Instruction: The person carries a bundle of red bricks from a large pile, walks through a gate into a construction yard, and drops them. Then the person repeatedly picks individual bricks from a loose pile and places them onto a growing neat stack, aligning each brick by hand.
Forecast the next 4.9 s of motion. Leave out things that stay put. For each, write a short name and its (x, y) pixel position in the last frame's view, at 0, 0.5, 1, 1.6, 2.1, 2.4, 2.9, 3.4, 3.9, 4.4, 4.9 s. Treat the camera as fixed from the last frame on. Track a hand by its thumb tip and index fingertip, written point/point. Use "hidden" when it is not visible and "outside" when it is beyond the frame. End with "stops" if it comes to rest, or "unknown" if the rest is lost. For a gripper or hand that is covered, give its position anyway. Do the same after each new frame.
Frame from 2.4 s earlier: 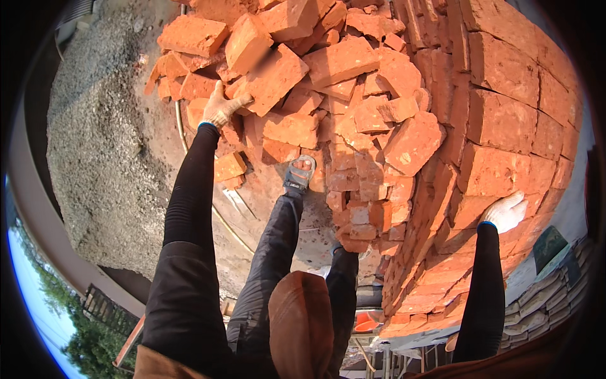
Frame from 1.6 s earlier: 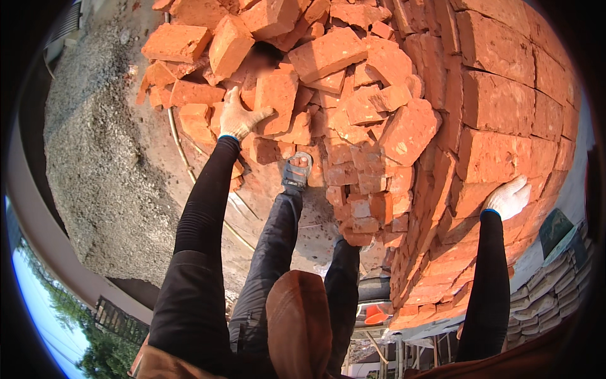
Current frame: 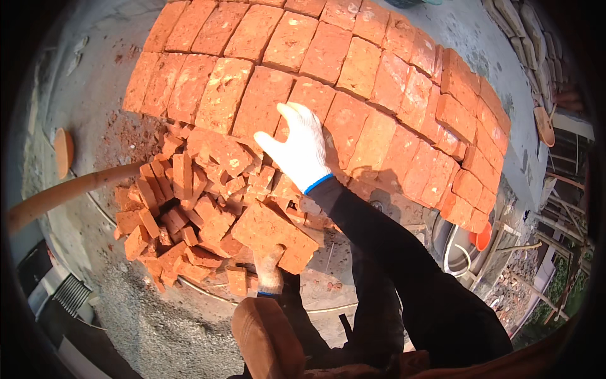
red brick: (273, 237) (442, 165) (461, 163) (461, 148) (455, 148) (459, 151) (458, 147) (468, 154) stops
red brick: (290, 223) (428, 148) (439, 153) (430, 144) (431, 142) (427, 141) (414, 138) (452, 196) (441, 177) (455, 195) (455, 179)
left hand: (277, 250)/(266, 234) (416, 179)/(396, 130) (428, 155)/(411, 130) (418, 144)/(400, 129) (420, 142)/(399, 127) (418, 137)/(394, 120) (412, 128)/(383, 108) (444, 197)/(429, 169) (432, 158)/(406, 141) (435, 171)/(409, 165) (433, 160)/(409, 153)
right hand: (259, 137)/(282, 107) (428, 170)/(439, 168) (449, 178)/(469, 155) (452, 145)/(458, 125) (443, 152)/(451, 128) (452, 148)/(455, 131) (447, 156)/(455, 138) (391, 261)/(401, 248) (431, 229)/(438, 220) (447, 202)/(462, 197) (448, 202)/(462, 197)

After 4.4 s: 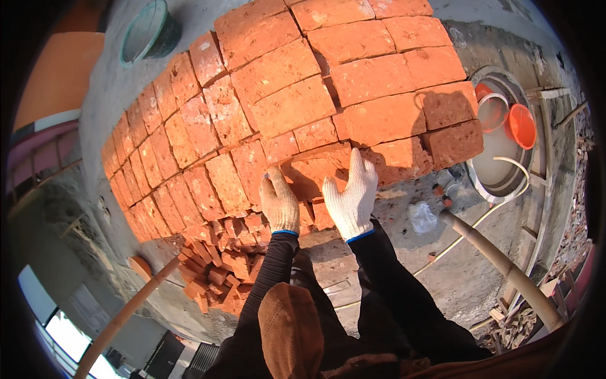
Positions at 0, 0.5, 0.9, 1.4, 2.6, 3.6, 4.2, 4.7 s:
red brick: (317, 169) (307, 149) (315, 143) (300, 149) stops
red brick: hidden hidden hidden hidden (248, 265) (327, 185) (322, 187) (306, 187)
red brick with pale patch: hidden hidden hidden hidden (260, 275) (293, 250) (275, 266) (199, 127)
left hand: (270, 169)/(270, 171) (266, 157)/(266, 159) (272, 152)/(279, 154) (275, 231)/(279, 222) (265, 274)/(270, 279) (289, 267)/(283, 265) (261, 283)/(259, 279) (177, 157)/(185, 152)
right hand: (326, 178)/(355, 148) (332, 173)/(355, 148) (325, 161)/(336, 149) (315, 163)/(317, 156) (257, 266)/(244, 257) (329, 205)/(317, 175) (312, 214)/(311, 183) (282, 90)/(300, 63)

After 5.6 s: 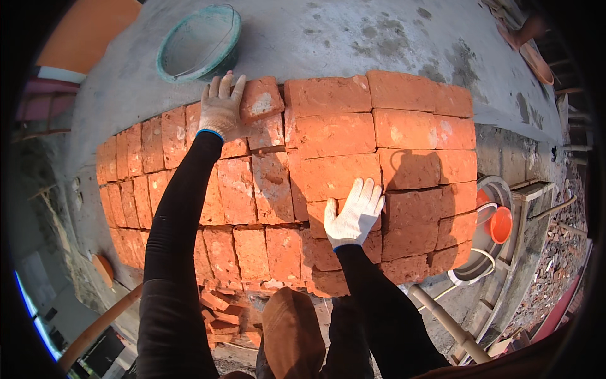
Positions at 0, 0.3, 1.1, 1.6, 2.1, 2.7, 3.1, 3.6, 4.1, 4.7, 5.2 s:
broken red brick piece: hidden hidden (388, 273) (388, 273) (388, 273) (379, 281) (318, 287) (229, 307) hidden hidden hidden
red brick: (224, 326) (224, 326) (224, 326) (224, 326) (224, 326) (224, 326) (224, 326) (224, 326) (224, 326) (227, 321) (242, 323)
red brick: (217, 336) (217, 336) (217, 336) (217, 336) (217, 336) (217, 336) (217, 336) (217, 336) (217, 337) (223, 331) (229, 331)
left hand: (252, 132)/(232, 79) (252, 126)/(242, 78) (303, 280)/(277, 262) (304, 301)/(288, 280) (310, 283)/(294, 273) (313, 287)/(295, 270) (279, 321)/(275, 313) (265, 336)/(261, 340) (221, 332)/(221, 343) (228, 333)/(228, 333) (230, 331)/(232, 333)
right hand: (333, 201)/(361, 181) (328, 201)/(356, 181) (330, 194)/(356, 179) (335, 261)/(348, 248) (378, 275)/(394, 262) (366, 274)/(377, 266) (321, 282)/(315, 266) (248, 311)/(237, 302) (233, 335)/(231, 321) (228, 328)/(230, 321) (243, 330)/(246, 322)

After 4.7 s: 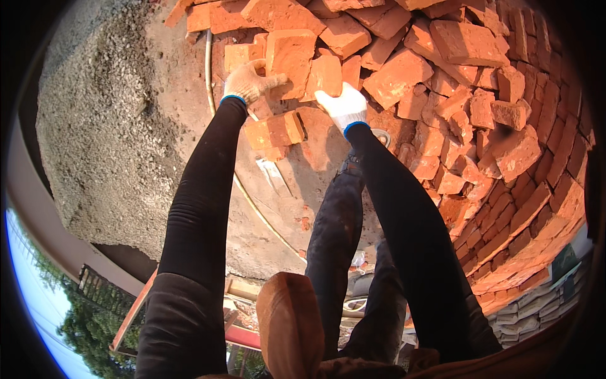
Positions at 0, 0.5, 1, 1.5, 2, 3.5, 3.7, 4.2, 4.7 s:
red brick: (324, 78) (361, 148) (484, 281) (495, 290) (499, 285) (530, 284) (528, 290) stops
red brick: (289, 63) (315, 98) (516, 258) (538, 245) (534, 235) (536, 243) stops
left hand: (288, 78)/(272, 68) (315, 98)/(298, 95) (509, 262)/(516, 243) (551, 256)/(570, 239) (552, 234)/(560, 214) (550, 237)/(558, 219) (550, 237)/(558, 219) (551, 239)/(560, 219) (524, 250)/(553, 237)
right hand: (318, 90)/(330, 88) (363, 171)/(372, 165) (472, 309)/(471, 298) (486, 290)/(502, 296) (492, 290)/(511, 280) (544, 267)/(551, 271) (535, 270)/(538, 272) (494, 263)/(502, 267) (499, 262)/(504, 264)

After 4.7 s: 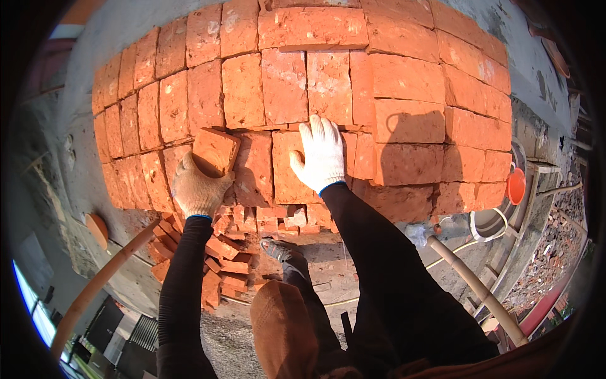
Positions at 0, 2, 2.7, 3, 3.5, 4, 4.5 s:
red brick: (215, 154) (322, 70) stops
red brick: hidden hidden (175, 258) (175, 258) (175, 258) (200, 269) (300, 273)
red brick: hidden hidden (174, 284) (174, 284) (174, 284) (177, 282) (210, 272)
left hand: (230, 174)/(189, 151) (335, 73)/(355, 106) (266, 247)/(262, 245) (257, 279)/(263, 277) (214, 296)/(221, 296) (175, 277)/(180, 271) (215, 280)/(217, 278)
right hand: (294, 152)/(305, 123) (291, 162)/(298, 134) (308, 141)/(310, 114) (319, 119)/(325, 94) (186, 269)/(193, 249) (205, 273)/(212, 270) (312, 288)/(320, 271)

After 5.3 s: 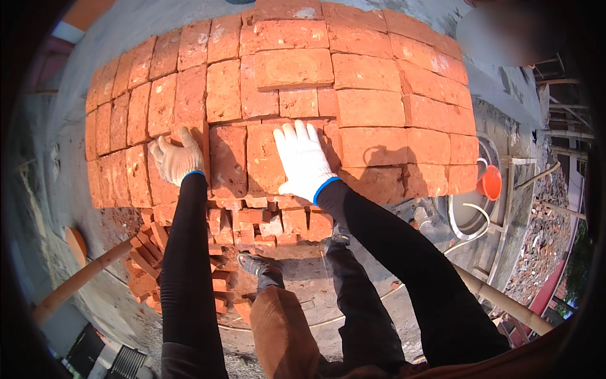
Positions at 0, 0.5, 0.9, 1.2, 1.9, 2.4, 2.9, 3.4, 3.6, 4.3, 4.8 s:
red brick: (303, 147) (297, 126) (300, 114) (300, 110) (303, 105) (303, 105) (303, 105) (303, 105) (303, 105) (303, 105) hidden
red brick: (192, 147) (192, 147) (190, 147) (192, 147) (187, 148) (295, 176) (296, 151) (293, 151) (295, 150) (337, 119) hidden
left hand: (184, 129)/(160, 139) (183, 135)/(167, 154) (184, 137)/(168, 156) (183, 135)/(167, 155) (207, 159)/(157, 149) (287, 200)/(279, 150) (292, 180)/(238, 161) (294, 174)/(251, 152) (300, 173)/(253, 154) (243, 302)/(236, 305) (269, 326)/(273, 326)
right hand: (283, 178)/(281, 129) (297, 145)/(285, 106) (304, 138)/(294, 107) (298, 134)/(295, 109) (379, 118)/(401, 105) (382, 116)/(403, 108) (380, 116)/(401, 107) (381, 118)/(404, 106) (382, 117)/(404, 105) (375, 102)/(389, 92) (170, 265)/(151, 258)

